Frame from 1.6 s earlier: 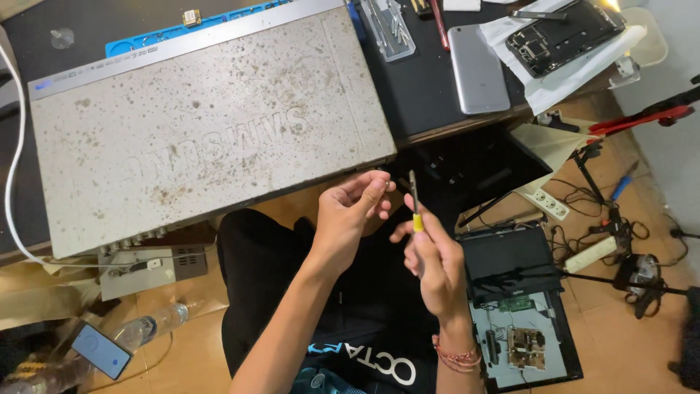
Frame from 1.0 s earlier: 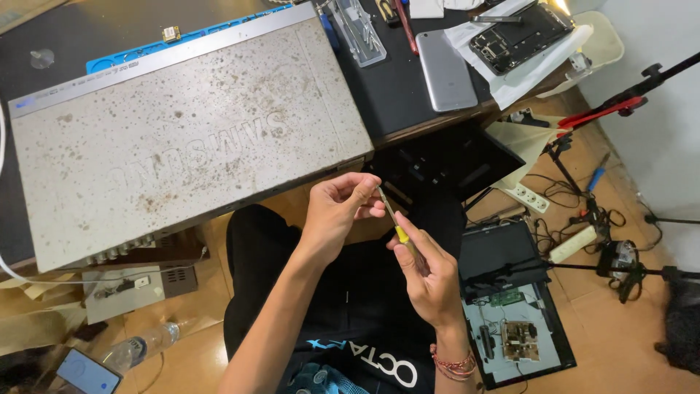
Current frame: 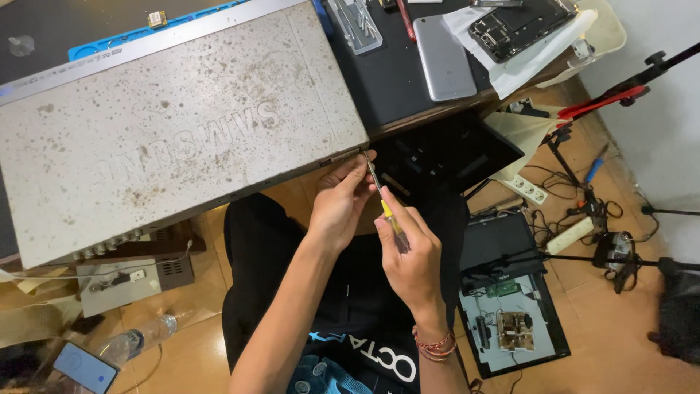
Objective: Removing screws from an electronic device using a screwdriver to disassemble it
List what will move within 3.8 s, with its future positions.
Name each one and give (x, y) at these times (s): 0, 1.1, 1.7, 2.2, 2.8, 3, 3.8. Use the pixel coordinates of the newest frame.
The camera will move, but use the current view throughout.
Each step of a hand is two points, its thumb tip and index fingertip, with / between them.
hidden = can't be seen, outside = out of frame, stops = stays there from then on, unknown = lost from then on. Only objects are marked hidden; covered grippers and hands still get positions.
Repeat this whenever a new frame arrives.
left hand: (366, 157)/(372, 153) (367, 159)/(372, 149) (367, 159)/(372, 150) (367, 159)/(372, 150) (385, 200)/(396, 183) (388, 195)/(392, 185) (380, 202)/(388, 187)
right hand: (378, 216)/(381, 187) (392, 209)/(394, 204) (382, 218)/(399, 203) (383, 213)/(395, 208) (390, 207)/(390, 202) (381, 216)/(396, 207) (370, 228)/(398, 215)

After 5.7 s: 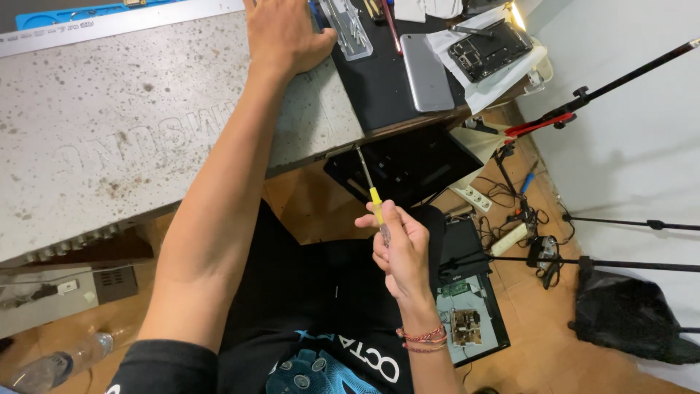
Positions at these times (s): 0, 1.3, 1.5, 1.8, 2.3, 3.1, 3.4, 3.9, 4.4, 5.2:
left hand: (324, 33)/(304, 8) (335, 32)/outside (336, 31)/outside (333, 30)/outside (333, 30)/outside (337, 29)/outside (337, 30)/outside stops
right hand: (387, 204)/(366, 209) (382, 205)/(387, 221) (387, 202)/(378, 215) (384, 205)/(373, 213) (389, 198)/(365, 211) (390, 197)/(362, 203) (392, 200)/(373, 208) (386, 206)/(383, 204) (383, 208)/(377, 204) (394, 202)/(379, 214)

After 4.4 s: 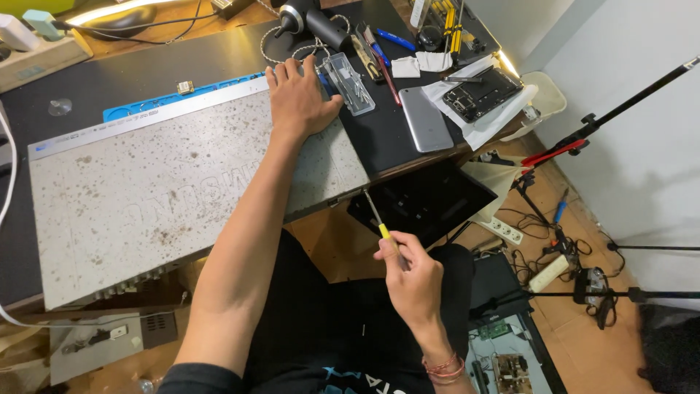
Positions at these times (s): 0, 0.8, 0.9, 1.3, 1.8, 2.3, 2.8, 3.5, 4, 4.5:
right hand: (386, 240)/(382, 237) (397, 235)/(385, 246) (392, 238)/(390, 249) (380, 242)/(390, 245) (380, 243)/(388, 242) (377, 243)/(381, 239) (384, 246)/(383, 241) (385, 248)/(382, 242) (382, 244)/(376, 242) (390, 243)/(387, 241)

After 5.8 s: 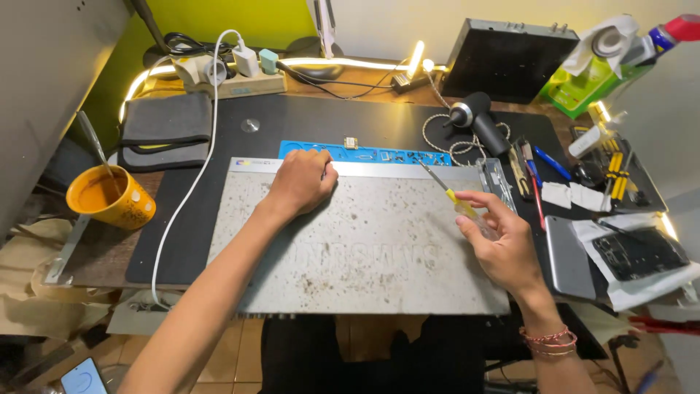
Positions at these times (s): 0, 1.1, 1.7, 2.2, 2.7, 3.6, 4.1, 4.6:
yellow and clear screwdriver: (455, 199) (451, 124) (461, 137) (440, 127) (476, 128) (469, 126) (480, 124) (482, 128)
left hand: (330, 168)/(329, 168) (356, 128)/(359, 131) (355, 131)/(359, 134) (353, 130)/(358, 134) stops
right hand: (459, 220)/(460, 195) (455, 133)/(463, 121) (481, 119)/(481, 124) (459, 117)/(458, 119) (507, 112)/(500, 121) (499, 111)/(492, 118) (509, 111)/(504, 119) (507, 114)/(506, 119)

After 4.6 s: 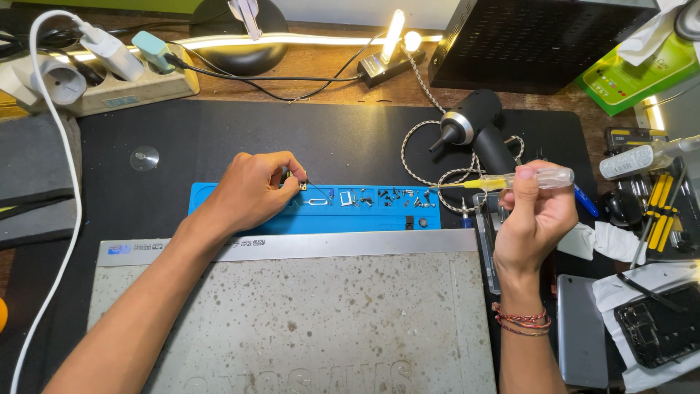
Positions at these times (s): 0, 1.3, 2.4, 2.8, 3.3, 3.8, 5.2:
left hand: (295, 181)/(301, 187) (330, 189)/(339, 177) (391, 195)/(397, 188) (402, 200)/(406, 192) (400, 198)/(402, 194) (398, 199)/(397, 199) (397, 195)/(391, 190)
right hand: (528, 170)/(525, 172) (537, 172)/(524, 177) (522, 170)/(510, 170) stops

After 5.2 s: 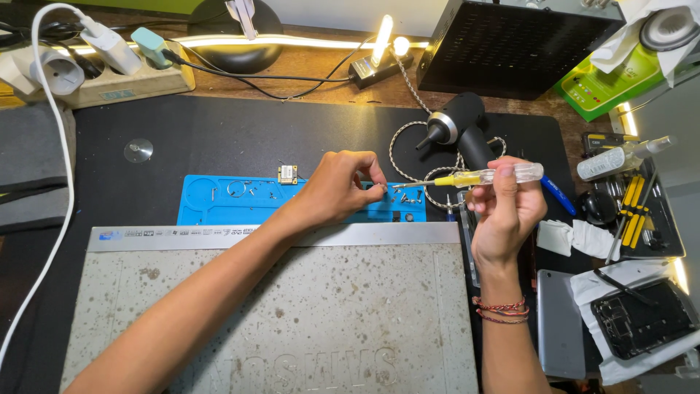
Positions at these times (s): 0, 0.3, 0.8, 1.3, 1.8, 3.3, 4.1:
yellow and clear screwdriver: (457, 180) (462, 173) (457, 190) outside outside outside outside
small metal screw: (388, 187) (391, 174) (357, 183) outside outside outside outside
left hand: (384, 190)/(378, 186) (385, 179)/(388, 178) (353, 179)/(355, 177) outside outside outside outside
right hand: (510, 165)/(493, 164) (517, 165)/(500, 161) (460, 215)/(466, 178) outside outside outside outside

